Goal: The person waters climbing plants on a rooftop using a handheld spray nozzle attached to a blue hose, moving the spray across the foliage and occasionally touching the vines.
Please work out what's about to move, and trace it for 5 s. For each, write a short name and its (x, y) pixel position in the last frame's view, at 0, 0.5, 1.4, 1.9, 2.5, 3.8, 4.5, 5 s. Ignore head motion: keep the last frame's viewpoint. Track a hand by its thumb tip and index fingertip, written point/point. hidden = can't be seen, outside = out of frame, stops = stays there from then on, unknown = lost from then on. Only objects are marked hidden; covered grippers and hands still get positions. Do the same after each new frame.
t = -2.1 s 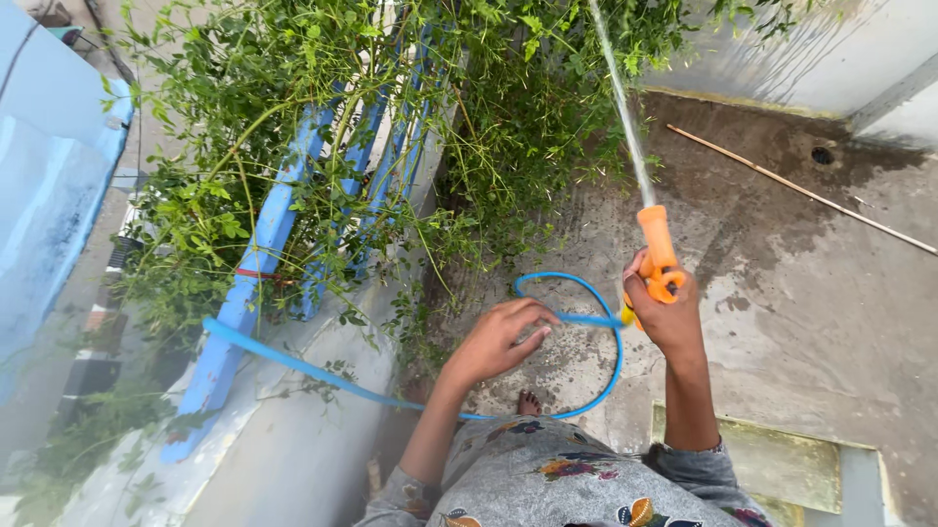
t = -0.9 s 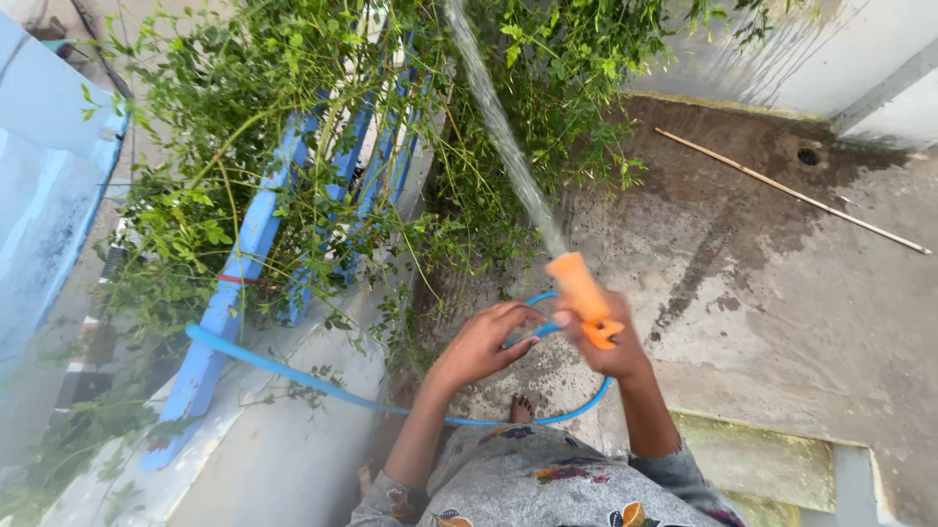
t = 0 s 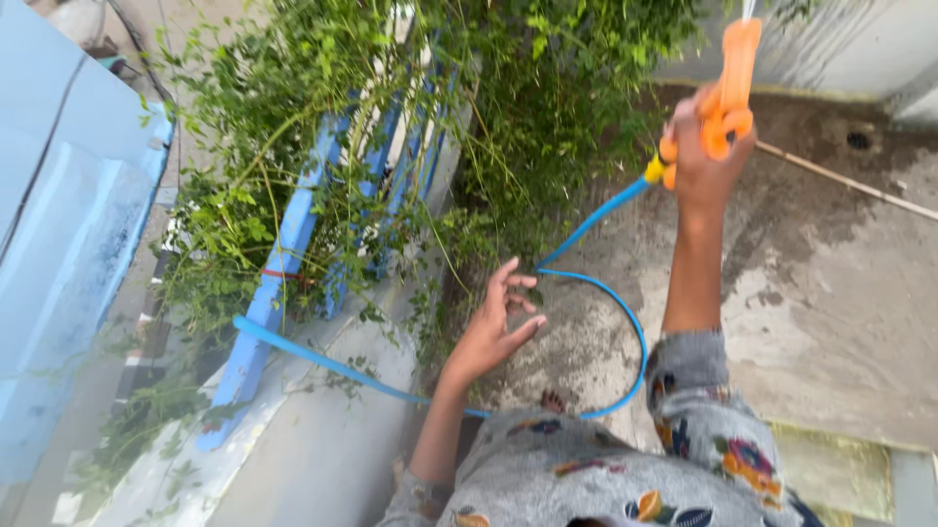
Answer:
orange spray nozzle: (728, 95) (638, 201) (575, 236) (664, 231) (639, 297) (777, 248) (666, 253) (701, 251)
blue garden hose: (643, 351) (629, 371) (613, 390) (626, 346) (616, 383) (646, 350) (636, 335) (658, 336)
left hand: (543, 323)/(515, 260) (546, 335)/(551, 309) (544, 344)/(548, 320) (540, 348)/(542, 325) (534, 346)/(534, 325) (525, 348)/(525, 331) (527, 341)/(527, 324) (538, 320)/(540, 301)
right hand: (680, 107)/(692, 103) (610, 213)/(614, 209) (559, 249)/(564, 245) (640, 231)/(642, 232) (605, 311)/(608, 307) (738, 250)/(753, 245) (632, 263)/(637, 255) (657, 260)/(663, 253)

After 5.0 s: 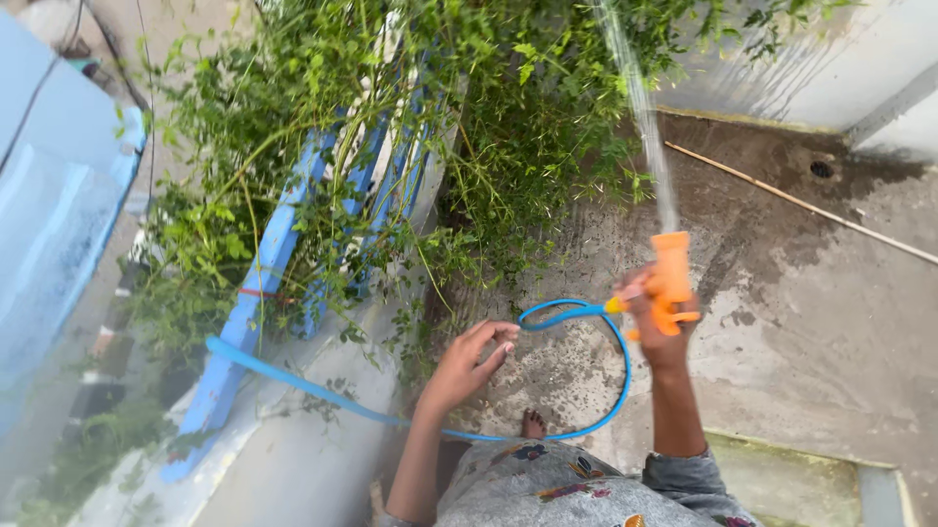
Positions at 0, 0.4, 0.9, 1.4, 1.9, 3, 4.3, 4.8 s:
orange spray nozzle: (670, 283) (724, 293) (560, 222) (605, 240) (670, 261) (732, 296) (639, 248) (732, 260)
blue garden hose: (629, 367) (656, 376) (645, 351) (610, 433) (638, 428) (674, 399) (666, 392) (664, 392)
left hand: (511, 350)/(514, 330) (552, 335)/(559, 307) (552, 266)/(539, 228) (592, 289)/(588, 261) (621, 308)/(620, 227) (682, 341)/(674, 244) (649, 295)/(657, 258) (666, 284)/(672, 235)
right hand: (627, 291)/(633, 283) (686, 292)/(700, 290) (537, 246)/(546, 236) (583, 254)/(582, 255) (615, 289)/(636, 256) (683, 289)/(685, 275) (617, 276)/(627, 257) (687, 262)/(704, 253)

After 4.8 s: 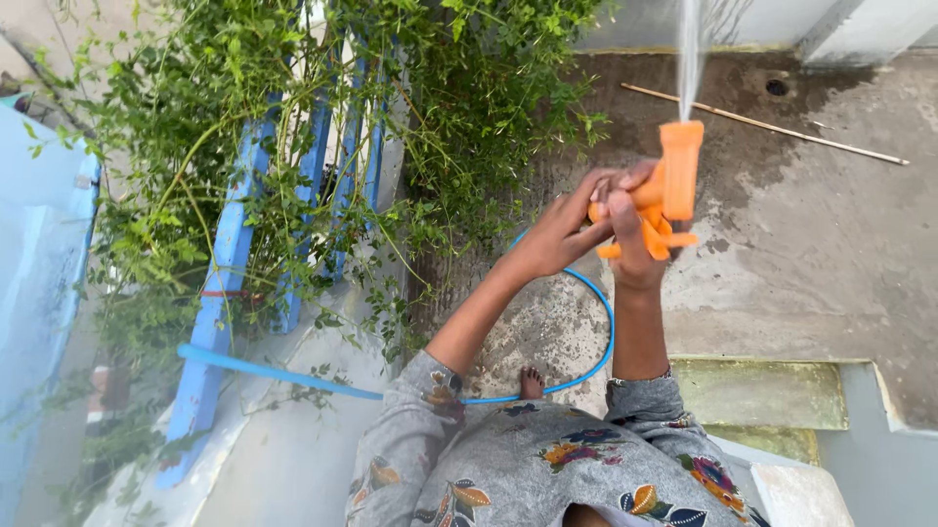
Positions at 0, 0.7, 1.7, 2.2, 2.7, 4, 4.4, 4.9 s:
orange spray nozzle: (664, 190) (674, 190) (646, 240) (641, 236) (619, 229) (572, 230) (632, 230) (603, 227)
blue garden hose: (611, 328) (607, 338) (602, 340) (585, 334) (560, 339) stops
left hand: (610, 226)/(611, 177) (626, 223)/(629, 176) (619, 260)/(623, 211) (576, 277)/(571, 230) (551, 284)/(549, 247) (547, 296)/(543, 268) (538, 278)/(541, 253) (532, 275)/(536, 258)
right hand: (617, 197)/(632, 186) (625, 190)/(646, 180) (590, 248)/(609, 229) (585, 254)/(606, 232) (571, 251)/(587, 228) (539, 264)/(546, 240) (582, 242)/(603, 226) (560, 248)/(575, 229)

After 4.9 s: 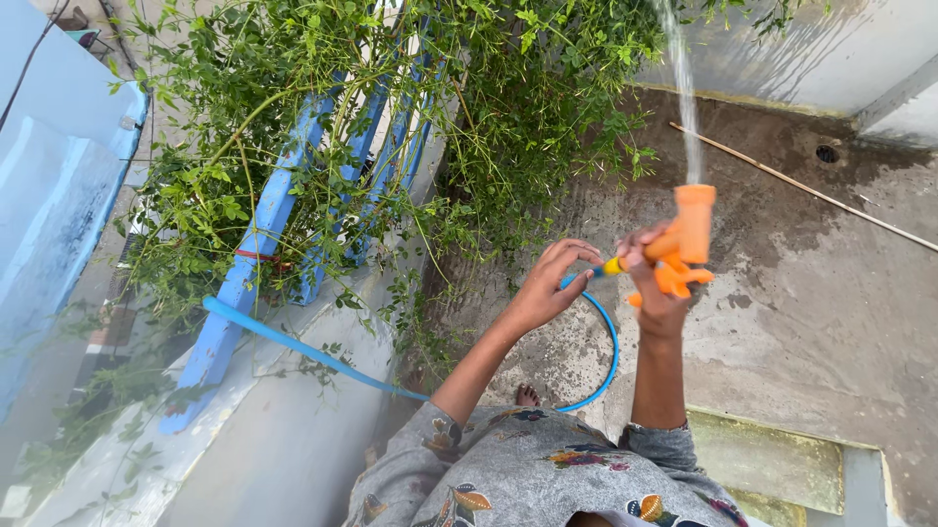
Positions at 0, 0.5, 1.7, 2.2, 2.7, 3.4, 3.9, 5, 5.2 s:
orange spray nozzle: (682, 242) (685, 224) (684, 284) (632, 243) (671, 278) (620, 240) (621, 237) (540, 235) (542, 236)
blue garden hose: (616, 348) (612, 345) (612, 340) (616, 343) (612, 338) (611, 347) (606, 340) (579, 399) (582, 394)
left hand: (589, 279)/(597, 262) (593, 284)/(600, 269) (586, 285)/(587, 267) (581, 286)/(580, 271) (558, 267)/(559, 256) (548, 266)/(550, 255) (547, 270)/(550, 257) (525, 261)/(524, 249) (520, 262)/(522, 251)
right hand: (632, 255)/(651, 239) (639, 239)/(661, 224) (636, 299)/(649, 272) (603, 257)/(606, 244) (624, 296)/(638, 266) (593, 255)/(595, 243) (590, 257)/(593, 243) (524, 263)/(523, 254) (525, 263)/(526, 259)

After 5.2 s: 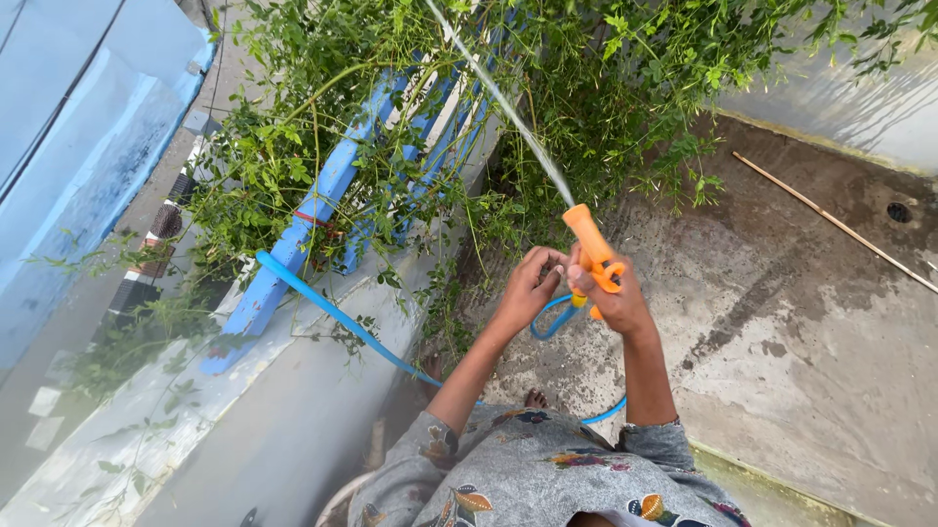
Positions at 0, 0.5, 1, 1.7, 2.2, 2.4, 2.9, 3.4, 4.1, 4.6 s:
orange spray nozzle: (592, 249) (686, 263) (596, 258) (667, 260) (625, 265) (705, 274) (577, 284) (659, 261) (676, 297) (735, 304)
blue garden hose: (608, 413) (634, 353) (622, 404) (633, 356) (630, 377) (625, 358) (618, 395) (628, 366) (627, 378) (633, 363)
left hand: (561, 271)/(564, 261) (565, 273)/(572, 265) (566, 277)/(569, 265) (566, 275)/(573, 268) (566, 279)/(571, 271) (572, 282)/(578, 271) (576, 288)/(577, 272) (579, 286)/(584, 278) stops
right hand: (571, 273)/(571, 269) (647, 269)/(654, 256) (578, 280)/(577, 275) (635, 272)/(637, 259) (604, 297)/(604, 274) (663, 276)/(670, 268) (570, 320)/(565, 307) (629, 278)/(631, 262) (632, 299)/(645, 283) (686, 301)/(705, 288)

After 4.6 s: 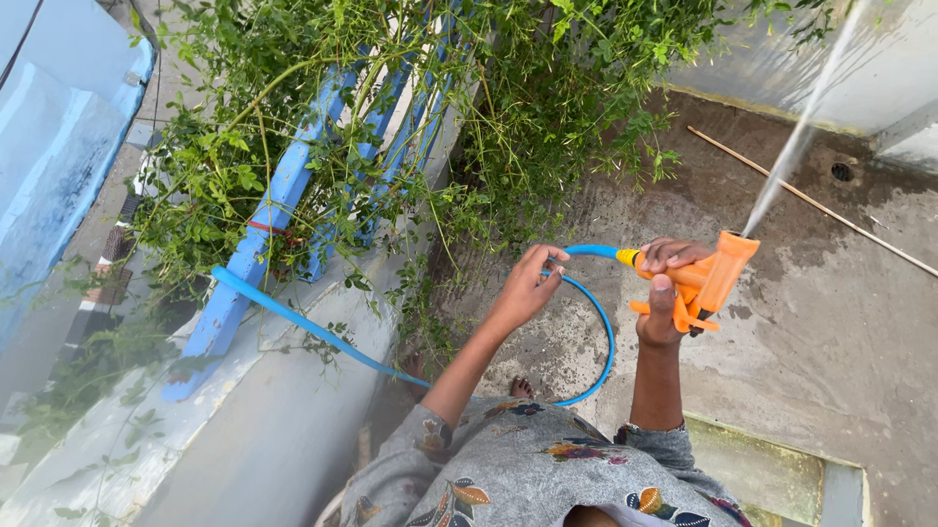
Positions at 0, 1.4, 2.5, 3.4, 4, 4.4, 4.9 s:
orange spray nozzle: (705, 277) (701, 249) (671, 247) (687, 251) (662, 261) (723, 249) (747, 275)
right hand: (658, 278)/(676, 264) (658, 258)/(674, 247) (634, 260)/(645, 249) (645, 260)/(657, 251) (628, 279)/(634, 266) (685, 254)/(697, 247) (704, 267)/(720, 262)

